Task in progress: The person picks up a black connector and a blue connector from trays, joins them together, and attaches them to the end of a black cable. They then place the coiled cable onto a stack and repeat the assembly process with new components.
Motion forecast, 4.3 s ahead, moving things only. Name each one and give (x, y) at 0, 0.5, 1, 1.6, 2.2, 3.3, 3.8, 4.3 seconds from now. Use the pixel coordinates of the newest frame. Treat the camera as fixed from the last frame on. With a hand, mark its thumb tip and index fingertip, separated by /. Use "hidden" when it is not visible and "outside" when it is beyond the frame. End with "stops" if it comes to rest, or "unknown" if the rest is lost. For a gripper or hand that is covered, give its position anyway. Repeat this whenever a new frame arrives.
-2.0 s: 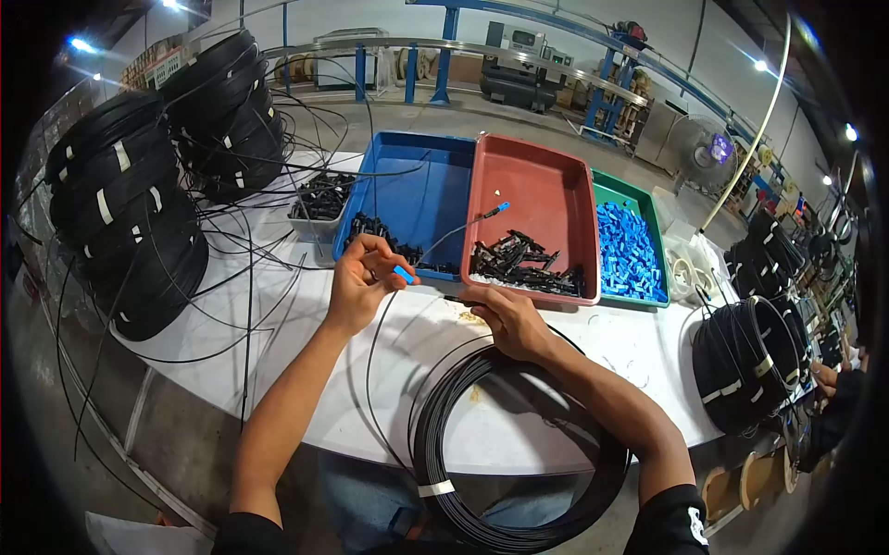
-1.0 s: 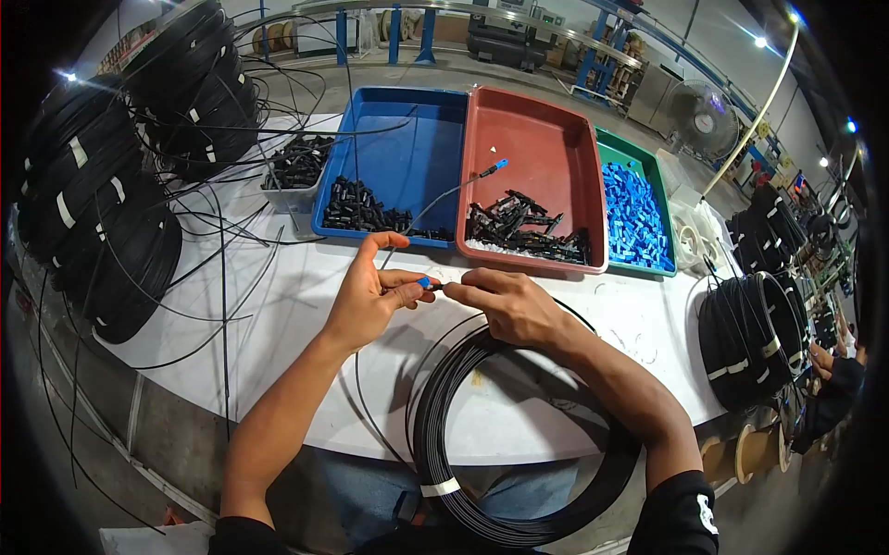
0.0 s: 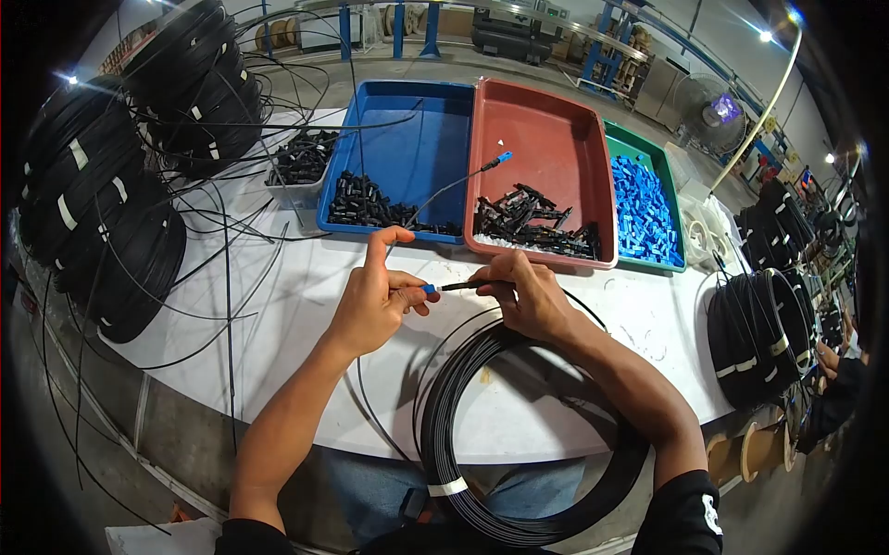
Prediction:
small blue connector: (429, 289) (431, 289) (433, 293) (397, 264) (427, 280) (431, 288) (449, 293) (454, 321)
left hand: (419, 287)/(408, 242) (418, 287)/(411, 245) (425, 291)/(416, 252) (401, 261)/(393, 250) (438, 287)/(420, 274) (446, 296)/(420, 283) (467, 303)/(438, 284) (452, 328)/(430, 328)
right hand: (489, 283)/(500, 270) (489, 283)/(499, 268) (490, 286)/(494, 273) (492, 282)/(495, 272) (490, 282)/(495, 265) (493, 284)/(498, 270) (492, 288)/(490, 269) (484, 313)/(484, 302)

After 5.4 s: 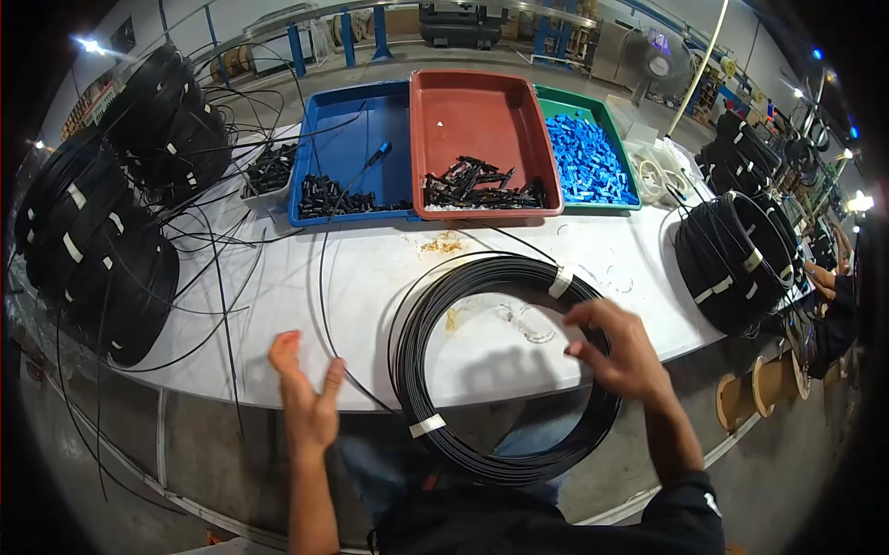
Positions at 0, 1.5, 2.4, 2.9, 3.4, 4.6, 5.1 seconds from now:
black cable coil with white tape: (506, 369) (508, 387) (737, 283) (788, 214) (771, 230) (761, 235) (761, 235)
left hand: (338, 359)/(288, 329) (402, 422)/(354, 362) (662, 253)/(701, 194) (769, 169)/(785, 162) (758, 194)/(775, 192) (759, 174)/(748, 190) (708, 127)/(702, 125)
right hand: (564, 352)/(572, 321) (548, 320)/(545, 265) (766, 311)/(796, 270) (815, 237)/(821, 235) (797, 255)/(803, 261) (807, 266)/(806, 289) (756, 178)/(754, 173)

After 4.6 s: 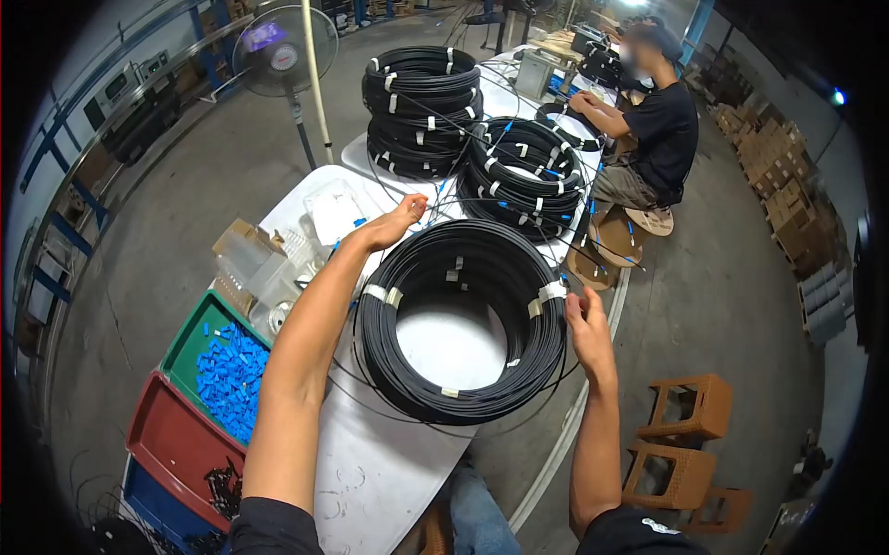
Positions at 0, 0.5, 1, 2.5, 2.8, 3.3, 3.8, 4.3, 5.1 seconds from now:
left hand: (423, 200)/(429, 200) (268, 377)/(266, 352) unknown
right hand: (567, 295)/(585, 287) (352, 471)/(347, 457) unknown

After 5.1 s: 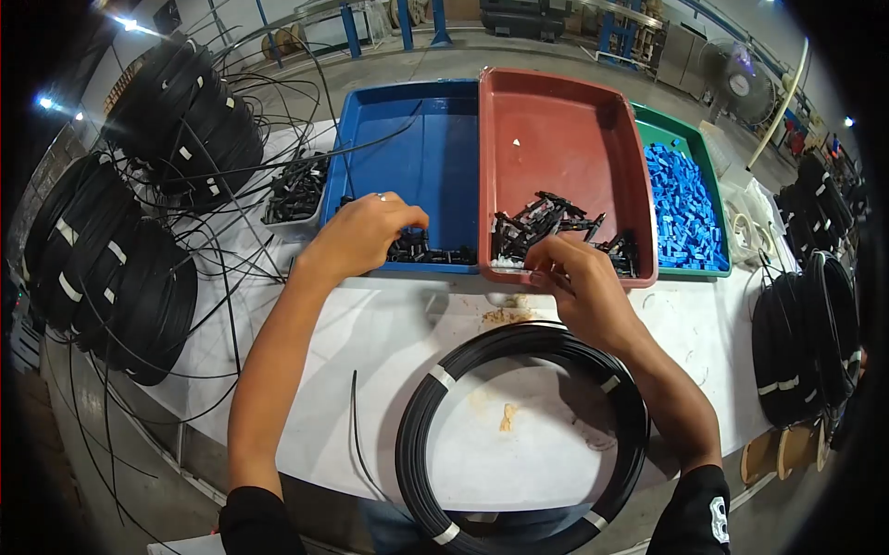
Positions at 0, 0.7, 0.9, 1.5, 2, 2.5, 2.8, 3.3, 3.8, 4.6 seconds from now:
small black connector boot: hidden hidden hidden hidden hidden hidden hidden (419, 213) (534, 248) (568, 283)
left hand: (402, 231)/(418, 223) (379, 234)/(401, 221) (398, 242)/(417, 228) (399, 232)/(424, 215) (406, 236)/(435, 220) (393, 232)/(412, 216) (439, 253)/(462, 220) (442, 227)/(467, 191) (521, 245)/(505, 198) (554, 290)/(537, 235)
right hand: (543, 276)/(537, 264) (533, 318)/(516, 306) (529, 320)/(513, 308) (523, 321)/(514, 310) (523, 322)/(515, 314) (526, 323)/(514, 312) (526, 319)/(515, 312) (586, 269)/(580, 253) (605, 279)/(605, 267) (618, 293)/(603, 283)

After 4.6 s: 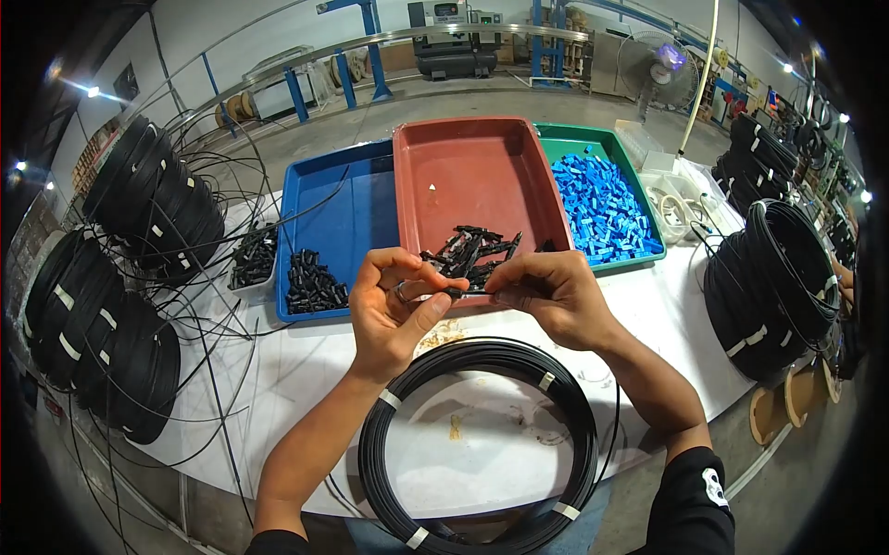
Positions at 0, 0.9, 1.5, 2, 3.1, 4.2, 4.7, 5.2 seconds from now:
small black connector boot: (453, 293) (455, 289) (517, 295) hidden hidden hidden hidden hidden
black connector body: hidden hidden hidden (463, 247) (448, 251) (479, 266) (471, 255) (456, 255)
left hand: (443, 301)/(418, 260) (443, 298)/(415, 270) (441, 289)/(428, 257) (450, 262)/(463, 247) (456, 263)/(428, 253) (477, 283)/(478, 255) (476, 281)/(472, 231) (469, 273)/(461, 228)
right hand: (511, 294)/(491, 288) (509, 291)/(492, 284) (504, 308)/(494, 291) (550, 307)/(542, 310) (517, 275)/(508, 260) (513, 272)/(503, 263) (517, 263)/(515, 250) (509, 273)/(504, 262)

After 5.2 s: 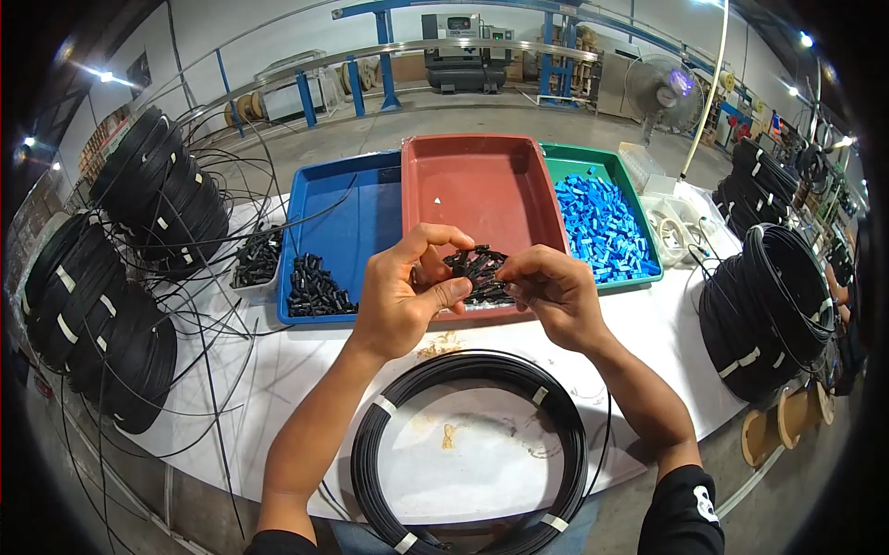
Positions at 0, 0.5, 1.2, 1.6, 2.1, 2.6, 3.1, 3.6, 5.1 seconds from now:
black connector body: (460, 268) (450, 283) (474, 297) (479, 305) (480, 297) (474, 294) (444, 292) (462, 305) (484, 296)
left hand: (471, 286)/(466, 242) (457, 280)/(441, 245) (455, 290)/(473, 284) (453, 300)/(475, 296) (481, 305)/(483, 285) (488, 306)/(461, 263) (454, 297)/(411, 274) (465, 308)/(422, 278) (465, 306)/(435, 251)
right hand: (509, 288)/(505, 277) (501, 328)/(497, 317) (515, 298)/(508, 290) (514, 308)/(509, 299) (511, 307)/(506, 298) (515, 302)/(511, 291) (514, 314)/(514, 304) (503, 307)/(503, 302) (520, 297)/(514, 284)

